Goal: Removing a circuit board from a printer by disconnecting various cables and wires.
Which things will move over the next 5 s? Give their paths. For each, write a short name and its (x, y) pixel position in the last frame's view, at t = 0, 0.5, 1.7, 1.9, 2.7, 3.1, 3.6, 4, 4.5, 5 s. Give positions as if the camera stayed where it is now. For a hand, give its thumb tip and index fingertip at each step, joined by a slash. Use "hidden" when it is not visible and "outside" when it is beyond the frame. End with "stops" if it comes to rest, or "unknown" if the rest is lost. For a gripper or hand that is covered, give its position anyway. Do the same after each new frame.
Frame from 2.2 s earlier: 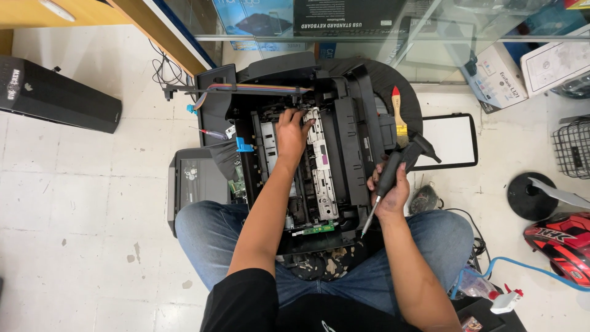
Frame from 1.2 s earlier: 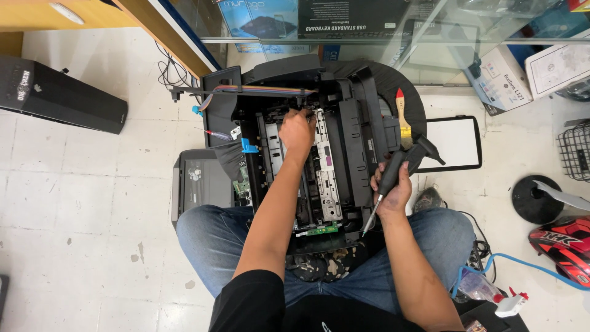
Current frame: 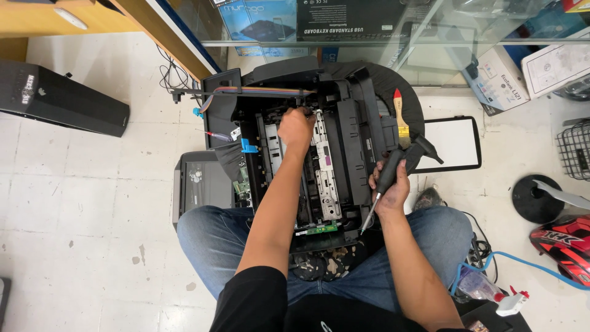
left hand: (313, 119)/(307, 114) (316, 118)/(308, 113) (314, 116)/(300, 111) (310, 115)/(303, 111) (304, 112)/(304, 111) (305, 111)/(304, 111) (310, 113)/(309, 111) (311, 114)/(308, 111) (241, 148)/(234, 144) (239, 153)/(235, 149)

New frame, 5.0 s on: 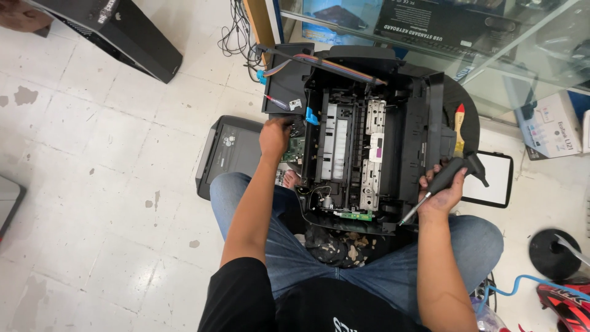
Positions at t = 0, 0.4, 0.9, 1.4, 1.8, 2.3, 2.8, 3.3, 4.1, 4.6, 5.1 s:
small metal bracket: (295, 104) (295, 104) (287, 104) (346, 144) (368, 118) (369, 98) (365, 94) (365, 94) hidden hidden hidden
left hand: (292, 129)/(289, 124) (293, 107)/(292, 97) (281, 107)/(283, 104) (342, 136)/(341, 142) (361, 122)/(364, 115) (366, 102)/(371, 95) (366, 97)/(365, 90) (368, 97)/(361, 90) (368, 96)/(371, 89) (369, 101)/(372, 91) (372, 103)/(372, 90)

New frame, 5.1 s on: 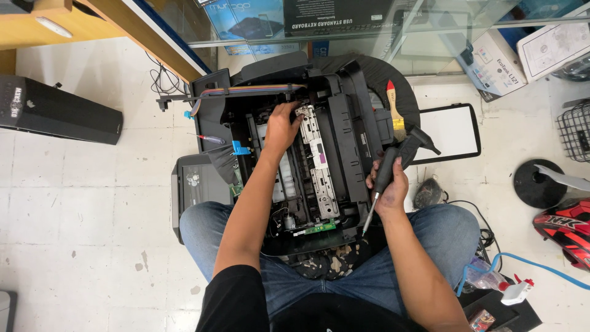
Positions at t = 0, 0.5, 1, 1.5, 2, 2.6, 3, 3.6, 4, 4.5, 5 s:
black electric screwdriver: (386, 168) (387, 167) (386, 167) (386, 166) (386, 166) (390, 158) (394, 156) (398, 155) (398, 153) (397, 153) (411, 135)
green circuit board: (237, 184) (237, 184) (237, 184) (237, 184) (237, 184) (237, 184) (237, 184) (237, 184) (244, 173) (238, 170) (184, 195)
small metal bracket: hidden hidden hidden hidden hidden (200, 113) (224, 135) stops
left hand: (303, 117)/(299, 104) (302, 119)/(298, 104) (303, 120)/(297, 103) (302, 119)/(301, 110) (300, 119)/(295, 104) (209, 119)/(203, 115) (222, 131)/(216, 131) (230, 148)/(225, 144) (248, 176)/(233, 176) (236, 166)/(232, 167) (175, 191)/(181, 190)
right hand: (403, 156)/(382, 153) (402, 155)/(382, 157) (402, 155)/(383, 161) (401, 154)/(383, 161) (402, 152)/(383, 159) (408, 145)/(387, 151) (411, 143)/(388, 149) (415, 141)/(397, 145) (415, 143)/(394, 138) (415, 140)/(394, 138) (428, 121)/(405, 127)

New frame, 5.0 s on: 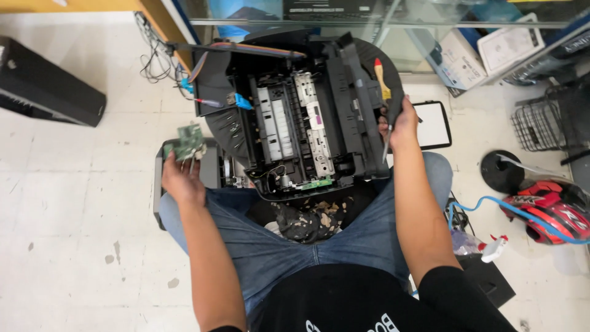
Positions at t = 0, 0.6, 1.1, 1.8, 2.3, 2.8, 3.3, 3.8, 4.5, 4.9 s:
green circuit board: (186, 144) (205, 191) (228, 184) (230, 185) (231, 186) (254, 171) (290, 147) (274, 155) (271, 152) (288, 151)
left hand: (171, 150)/(176, 152) (177, 187)/(186, 191) (204, 177)/(212, 180) (207, 179)/(213, 179) (211, 178)/(217, 180) (240, 157)/(242, 157) (279, 150)/(275, 143) (260, 163)/(254, 151) (244, 168)/(245, 162) (259, 175)/(262, 175)
right hand: (410, 94)/(391, 101) (353, 106)/(362, 95) (357, 117)/(363, 104) (334, 121)/(352, 99) (332, 116)/(355, 97) (305, 153)/(303, 144) (310, 147)/(311, 140) (298, 153)/(299, 147) (290, 140)/(290, 137) (302, 138)/(303, 135)

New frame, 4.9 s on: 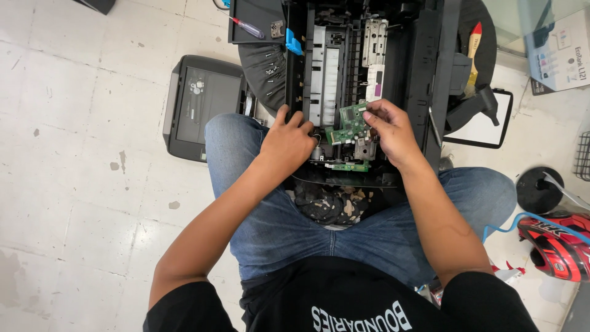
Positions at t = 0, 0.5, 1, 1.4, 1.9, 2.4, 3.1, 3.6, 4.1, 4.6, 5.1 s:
green circuit board: (349, 126) (338, 139) (331, 147) (327, 148) (321, 149) (317, 156) (317, 157) (318, 152) stops
left hand: (304, 142)/(307, 142) (301, 131)/(300, 121) (301, 127)/(299, 122) (305, 127)/(303, 118) (302, 141)/(308, 123) (301, 140)/(313, 127) (304, 134)/(312, 126) (281, 138)/(271, 122) (298, 171)/(280, 153) stops
right hand: (365, 112)/(367, 108) (353, 129)/(353, 120) (348, 142)/(348, 116) (345, 147)/(337, 124) (337, 153)/(331, 126) (333, 160)/(330, 142) (333, 165)/(328, 148) (334, 161)/(328, 145) (330, 160)/(325, 143) (328, 158)/(323, 143) (328, 154)/(324, 145)

